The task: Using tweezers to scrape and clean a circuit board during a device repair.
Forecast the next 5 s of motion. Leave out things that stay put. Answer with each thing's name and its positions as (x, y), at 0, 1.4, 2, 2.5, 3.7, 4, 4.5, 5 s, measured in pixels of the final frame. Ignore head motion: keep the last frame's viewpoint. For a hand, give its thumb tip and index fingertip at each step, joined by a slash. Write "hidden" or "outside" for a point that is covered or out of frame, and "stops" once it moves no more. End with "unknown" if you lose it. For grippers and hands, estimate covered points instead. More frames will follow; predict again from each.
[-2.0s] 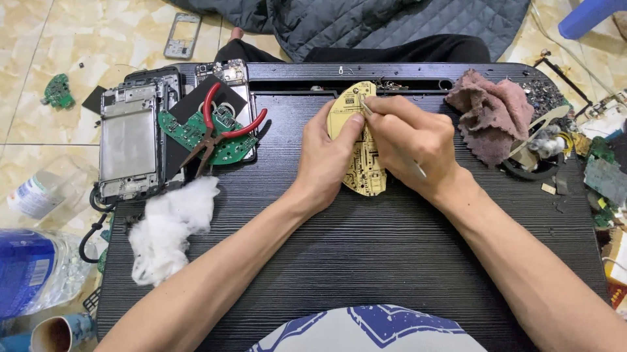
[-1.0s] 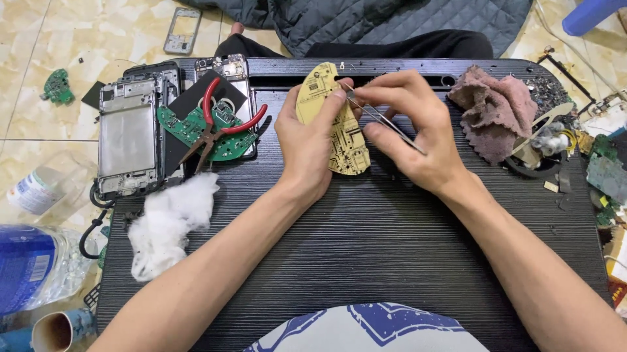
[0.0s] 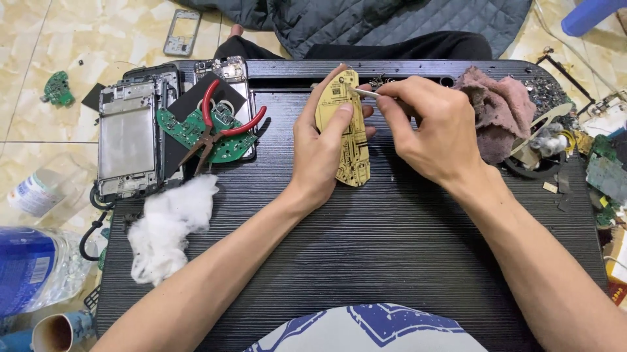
metal tweezers: (397, 102) (382, 103) (377, 107) (372, 108) (393, 104) (390, 109) (391, 108) (378, 106)
left hand: (351, 107)/(345, 64) (353, 113)/(349, 81) stops
right hand: (384, 102)/(379, 92) (383, 107)/(381, 101) (376, 111)/(376, 108) (371, 108)/(367, 117) (386, 101)/(382, 100) (378, 104)/(377, 102) (381, 104)/(375, 112) (376, 103)/(373, 117)

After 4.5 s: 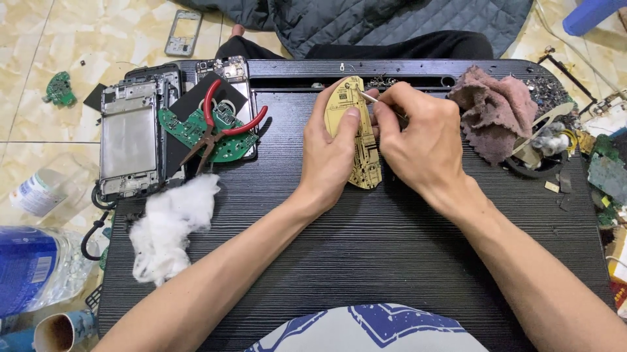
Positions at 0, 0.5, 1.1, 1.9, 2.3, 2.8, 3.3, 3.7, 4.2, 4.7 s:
metal tweezers: (392, 109) (378, 106) (402, 110) (396, 113) (398, 110) (393, 110) (403, 110) (405, 108) (403, 111) (399, 116)

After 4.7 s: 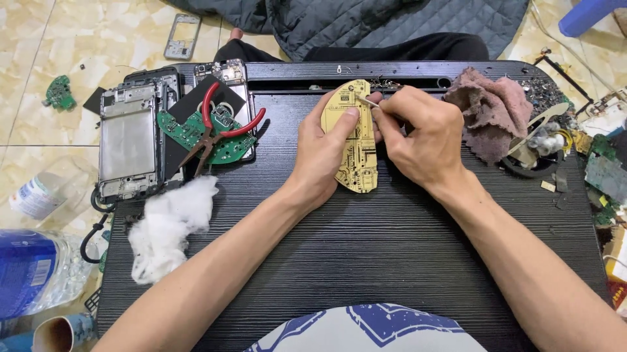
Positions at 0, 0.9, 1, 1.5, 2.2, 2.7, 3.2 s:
metal tweezers: (398, 118) (399, 111) (383, 104) (399, 114) (406, 105) (420, 95) (406, 104)
left hand: (355, 111)/(353, 84) (352, 110)/(351, 82) (352, 112)/(352, 86) (352, 110)/(354, 86) (357, 110)/(360, 86) (365, 118)/(375, 96) (359, 112)/(367, 94)
right hand: (377, 107)/(375, 116) (374, 105)/(373, 108) (383, 103)/(381, 115) (377, 101)/(378, 108) (386, 96)/(386, 101) (404, 91)/(407, 97) (388, 102)/(392, 99)

